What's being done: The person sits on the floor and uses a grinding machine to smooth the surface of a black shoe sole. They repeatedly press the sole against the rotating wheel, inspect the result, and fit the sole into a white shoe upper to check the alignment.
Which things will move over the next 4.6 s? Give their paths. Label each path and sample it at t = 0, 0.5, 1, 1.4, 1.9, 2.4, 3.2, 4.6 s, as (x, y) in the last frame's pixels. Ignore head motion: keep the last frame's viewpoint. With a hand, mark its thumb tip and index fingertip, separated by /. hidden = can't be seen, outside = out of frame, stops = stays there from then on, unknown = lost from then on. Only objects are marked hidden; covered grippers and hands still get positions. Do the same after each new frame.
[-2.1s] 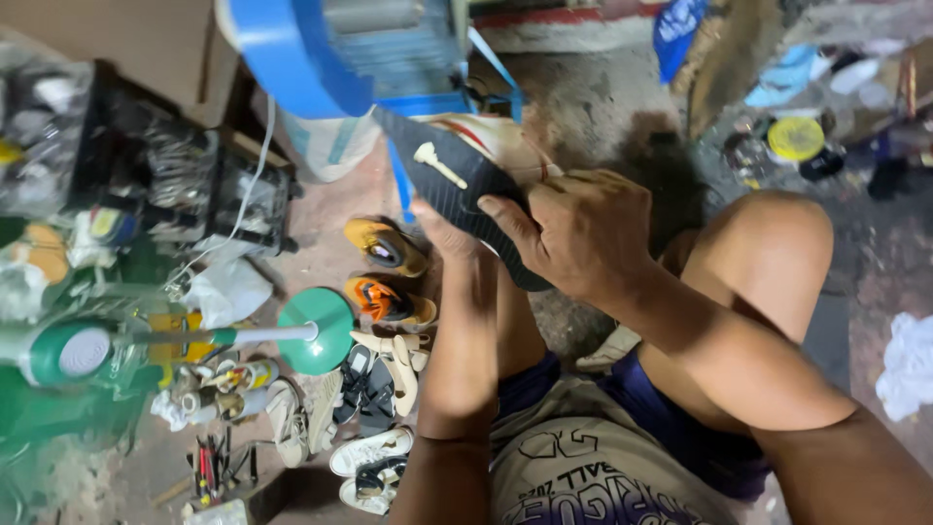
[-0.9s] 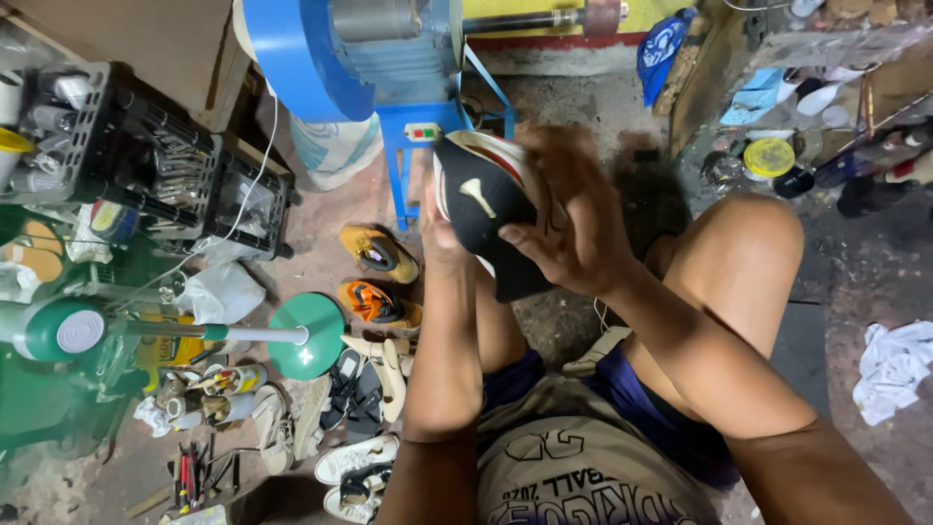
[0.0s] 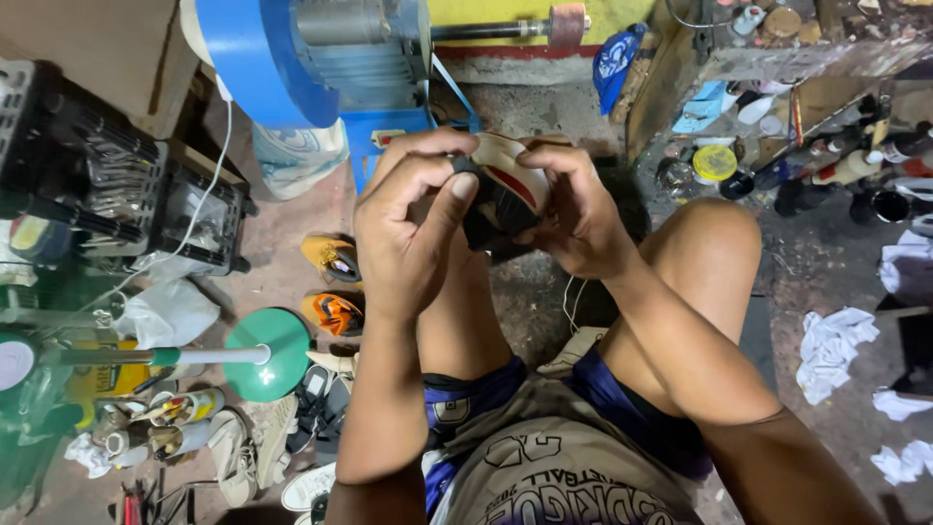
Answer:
black rubber shoe sole: (496, 211) (518, 213) (528, 231) (530, 235) (480, 208) (469, 225) (487, 209) (517, 231)
white sneaker with red trim: (506, 168) (523, 167) (529, 204) (514, 200) (470, 161) (463, 174) (479, 167) (484, 224)
left hand: (469, 179)/(465, 174) (495, 175)/(481, 169) (511, 206)/(497, 197) (520, 217)/(502, 166) (454, 164)/(445, 142) (436, 190)/(430, 163) (458, 162)/(460, 150) (475, 182)/(480, 186)
right hand: (515, 241)/(531, 161) (538, 249)/(553, 144) (521, 273)/(539, 177) (525, 281)/(540, 181) (503, 238)/(526, 212) (495, 245)/(509, 229) (500, 222)/(529, 200) (520, 244)/(525, 244)

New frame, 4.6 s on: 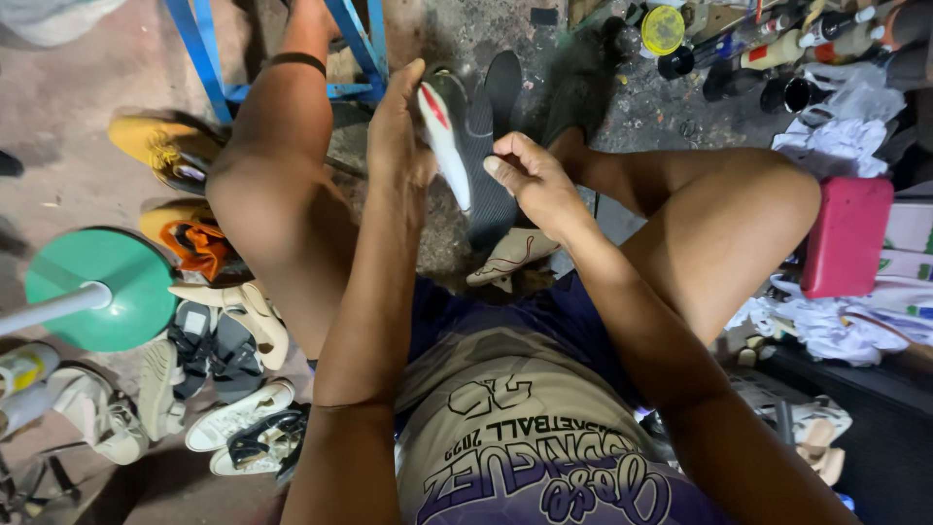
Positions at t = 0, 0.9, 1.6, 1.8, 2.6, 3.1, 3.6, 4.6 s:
black rubber shoe sole: (481, 146) (504, 137) (494, 123) (474, 99) (546, 130) (546, 126) (549, 71) outside
white sneaker with red trim: (442, 143) (430, 186) (458, 226) stops
left hand: (414, 65)/(423, 72) (412, 120)/(416, 132) (450, 39)/(453, 38) (426, 22)/(438, 3) (506, 37)/outside (334, 17)/(351, 17) (277, 32)/(284, 21) outside
right hand: (487, 164)/(492, 163) (524, 115)/(474, 132) (512, 172)/(480, 152) (509, 199)/(502, 144) (588, 174)/(525, 148) (565, 158)/(540, 138) (564, 117)/(543, 87) outside

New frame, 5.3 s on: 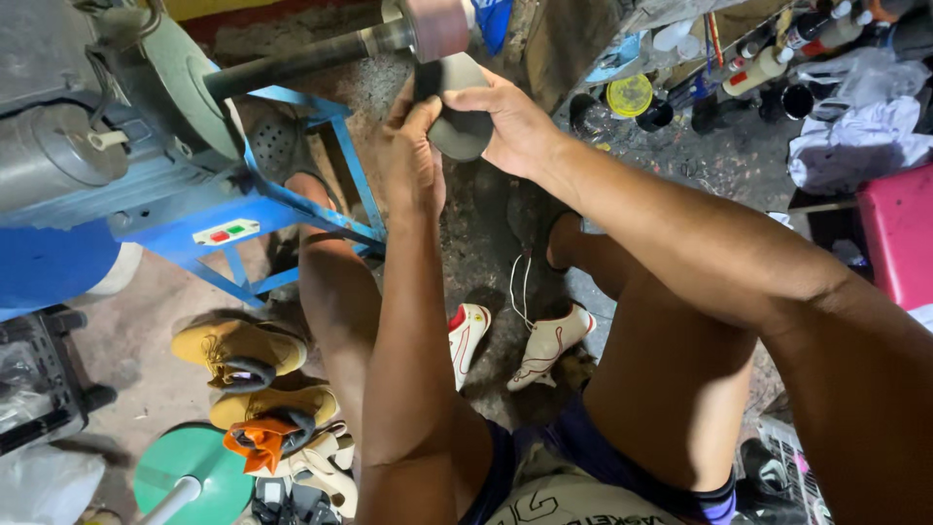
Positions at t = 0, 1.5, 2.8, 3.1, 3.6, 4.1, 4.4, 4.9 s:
black rubber shoe sole: (455, 90) (485, 100) (487, 86) (489, 94) (473, 105) (478, 103) (482, 113) (470, 98)
left hand: (430, 98)/(425, 67) (458, 75)/(475, 54) (464, 73)/(469, 61) (478, 89)/(479, 93) (448, 88)/(457, 71) (452, 84)/(454, 36) (453, 97)/(468, 77) (442, 85)/(448, 45)
right hand: (452, 98)/(441, 68) (479, 88)/(468, 51) (489, 62)/(477, 41) (488, 71)/(474, 52) (474, 86)/(462, 63) (474, 85)/(463, 56) (478, 98)/(470, 69) (468, 88)/(456, 55)

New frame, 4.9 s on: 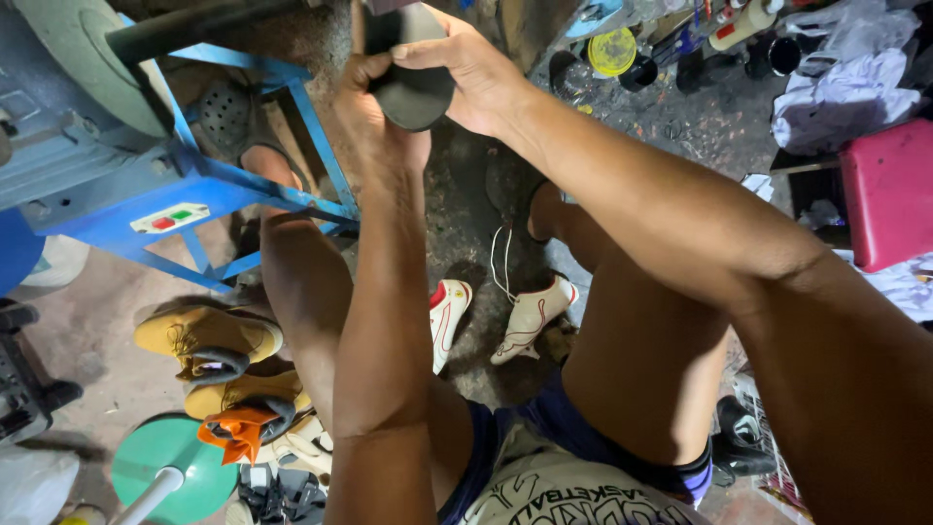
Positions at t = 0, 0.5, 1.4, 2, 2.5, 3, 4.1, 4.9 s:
black rubber shoe sole: (408, 70) (413, 74) (421, 97) (423, 92) (407, 76) (415, 85) (413, 71) (419, 74)
left hand: (378, 59)/(378, 14) (380, 59)/(372, 2) (379, 50)/(371, 16) (357, 47)/(375, 12) (344, 21)/(371, 10) (354, 38)/(376, 27) (345, 21)/(360, 11) (360, 26)/(376, 20)
right hand: (401, 58)/(385, 23) (403, 52)/(392, 24) (410, 73)/(395, 46) (408, 73)/(400, 40) (399, 50)/(390, 40) (402, 60)/(389, 43) (410, 34)/(398, 31) (412, 48)/(406, 35)

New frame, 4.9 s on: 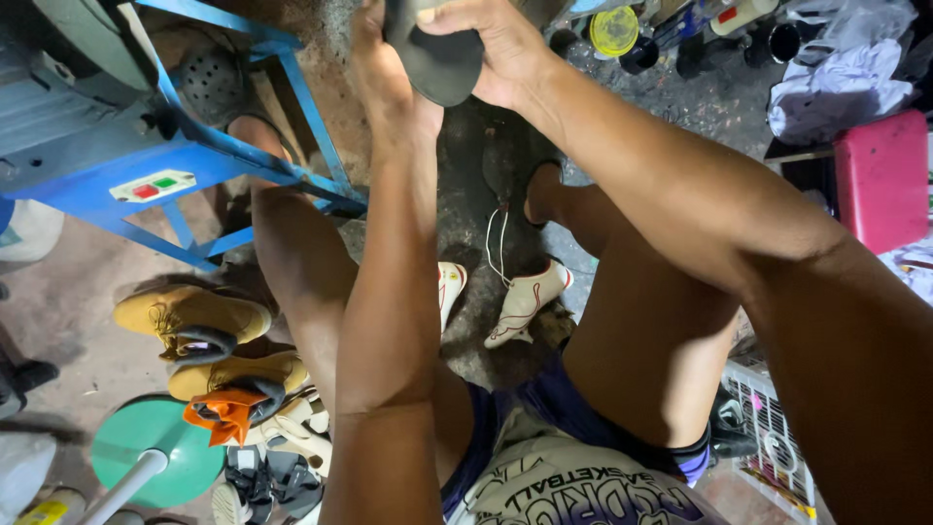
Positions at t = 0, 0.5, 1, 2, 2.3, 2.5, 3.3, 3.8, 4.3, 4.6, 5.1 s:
black rubber shoe sole: (434, 50) (433, 37) (446, 59) (428, 43) (435, 51) (432, 49) (436, 72) (433, 50) (444, 60) (444, 83) (436, 99)
left hand: outside outside (376, 4)/outside outside outside outside (393, 14)/outside outside (394, 12)/outside (398, 25)/outside (375, 32)/(393, 25)
right hand: (430, 20)/(423, 5) (431, 2)/outside (441, 28)/(435, 12) (418, 9)/outside (419, 11)/(424, 1) (420, 16)/(414, 4) (434, 25)/(422, 19) (427, 7)/outside (434, 22)/(422, 10) (444, 69)/(416, 20) (428, 101)/(415, 47)

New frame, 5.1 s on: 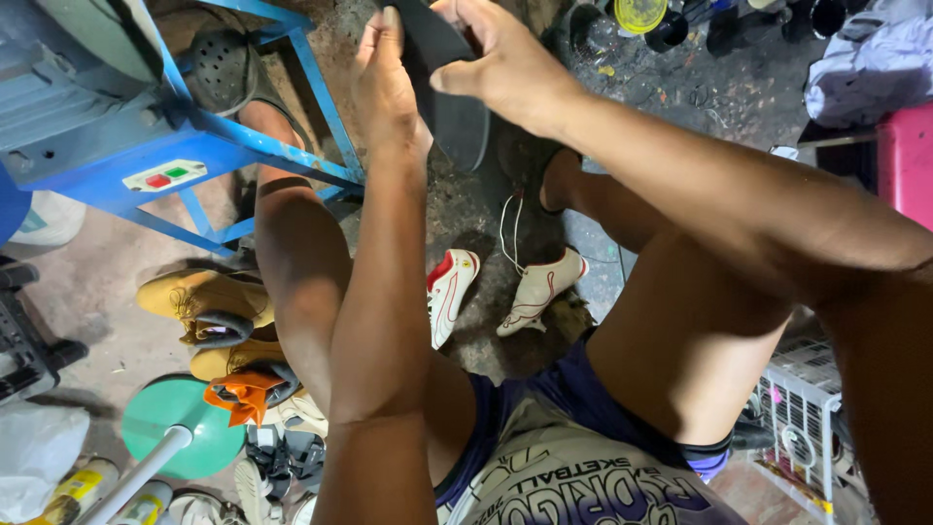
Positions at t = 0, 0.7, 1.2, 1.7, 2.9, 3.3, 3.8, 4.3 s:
black rubber shoe sole: (445, 85) (439, 69) (455, 60) (450, 28) (443, 40) (464, 52) (455, 65) (448, 50)
left hand: (381, 14)/(400, 7) (378, 10)/(404, 24) outside outside outside outside outside outside
right hand: (435, 86)/(422, 30) (429, 83)/(421, 11) (456, 24)/(444, 8) outside outside outside (442, 20)/(428, 15) outside

